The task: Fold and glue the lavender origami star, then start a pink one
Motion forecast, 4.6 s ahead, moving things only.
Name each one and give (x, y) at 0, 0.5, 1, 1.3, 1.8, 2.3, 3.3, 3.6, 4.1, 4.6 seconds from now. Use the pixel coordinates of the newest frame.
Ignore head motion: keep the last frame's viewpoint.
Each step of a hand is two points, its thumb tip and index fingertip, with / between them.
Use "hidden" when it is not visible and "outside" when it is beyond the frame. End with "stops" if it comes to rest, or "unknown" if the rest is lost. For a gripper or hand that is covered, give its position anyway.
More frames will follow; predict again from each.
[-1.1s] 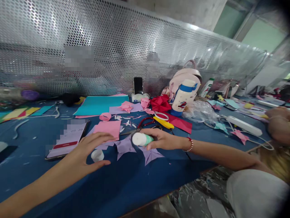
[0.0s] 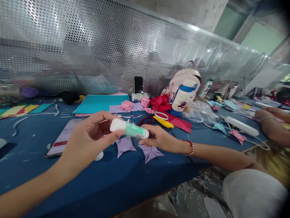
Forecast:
green and white glue stick: (130, 129) (125, 126) (137, 123) (128, 131) (124, 136) (124, 136) (134, 127) (130, 131) (123, 137) (122, 137)
right hand: (135, 148)/(140, 141) (143, 124)/(150, 147) (134, 122)/(136, 120) (119, 135)/(127, 130) (117, 144)/(122, 136) (118, 142)/(123, 135) (129, 129)/(133, 125) (121, 137)/(126, 132) (117, 144)/(122, 136) (115, 144)/(121, 136)

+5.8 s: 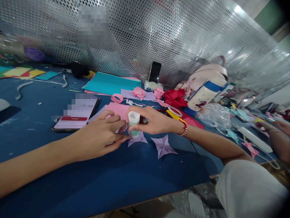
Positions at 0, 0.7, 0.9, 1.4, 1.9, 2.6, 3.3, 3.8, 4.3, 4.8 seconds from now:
green and white glue stick: (134, 124) (136, 124) (138, 124) (139, 125) (144, 123) (155, 121) (160, 119) (160, 117) stops
left hand: (126, 137)/(126, 140) (125, 137)/(128, 139) (125, 137)/(124, 140) (124, 136)/(122, 141) (126, 136)/(125, 141) (138, 127)/(137, 131) (127, 118)/(124, 124) (115, 94)/(112, 96) (128, 94)/(125, 94) (126, 99)/(127, 93)

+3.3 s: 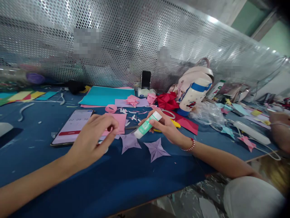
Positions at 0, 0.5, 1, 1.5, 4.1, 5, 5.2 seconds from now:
green and white glue stick: (148, 125) (149, 122) (150, 122) (150, 121) (148, 122) (129, 130) (128, 130)
small folded pink paper piece: (111, 108) (111, 109) (111, 109) (112, 108) hidden (61, 108) (61, 108)
left hand: (116, 127)/(115, 133) (106, 107)/(104, 108) (121, 104)/(118, 105) (120, 109)/(121, 103) unknown
right hand: (147, 120)/(149, 119) (148, 118)/(151, 117) (149, 117)/(152, 117) (149, 117)/(152, 116) (150, 113)/(151, 118) (121, 136)/(126, 127) (120, 134)/(125, 126)

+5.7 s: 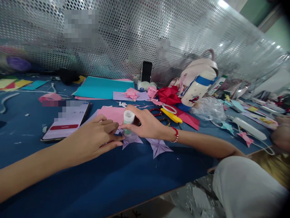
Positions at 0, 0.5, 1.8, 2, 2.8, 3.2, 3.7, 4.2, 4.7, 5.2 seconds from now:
green and white glue stick: (128, 122) (127, 124) (134, 130) (135, 130) (135, 127) (136, 126) (136, 124) (145, 113) (136, 122) (132, 120)
right hand: (119, 127)/(126, 119) (119, 129)/(125, 121) (126, 137)/(129, 129) (128, 137)/(131, 130) (128, 131)/(131, 122) (129, 130)/(133, 120) (129, 128)/(131, 118) (135, 116)/(141, 111) (128, 125)/(135, 118) (124, 124)/(133, 118)

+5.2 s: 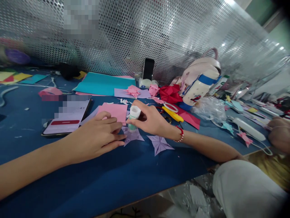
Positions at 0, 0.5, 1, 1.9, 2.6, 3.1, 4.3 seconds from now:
green and white glue stick: (134, 117) (131, 117) (136, 119) (141, 123) (139, 125) (141, 122) (139, 120)
right hand: (126, 121)/(135, 115) (125, 120)/(129, 114) (128, 122)/(135, 116) (134, 128)/(138, 123) (131, 131)/(135, 125) (135, 126)/(139, 120) (132, 125)/(136, 117)

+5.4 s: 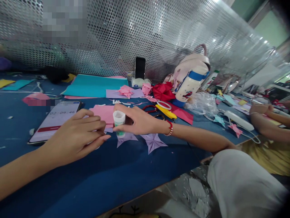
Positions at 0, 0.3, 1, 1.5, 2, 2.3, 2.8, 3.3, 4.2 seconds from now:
green and white glue stick: (120, 124) (121, 125) (129, 120) (122, 121) (130, 123) (144, 112) (159, 101) (154, 95) hidden
left hand: (105, 132)/(100, 141) (105, 133)/(99, 141) (112, 137)/(116, 140) (111, 136)/(114, 141) (113, 138)/(117, 139) (114, 138)/(116, 140) (110, 135)/(121, 135) (112, 136)/(118, 137) (123, 122)/(125, 125)
right hand: (110, 131)/(118, 119) (110, 134)/(117, 122) (121, 125)/(128, 116) (113, 127)/(121, 117) (122, 129)/(129, 121) (143, 109)/(149, 108) (162, 104)/(159, 105) (153, 99)/(149, 100) unknown

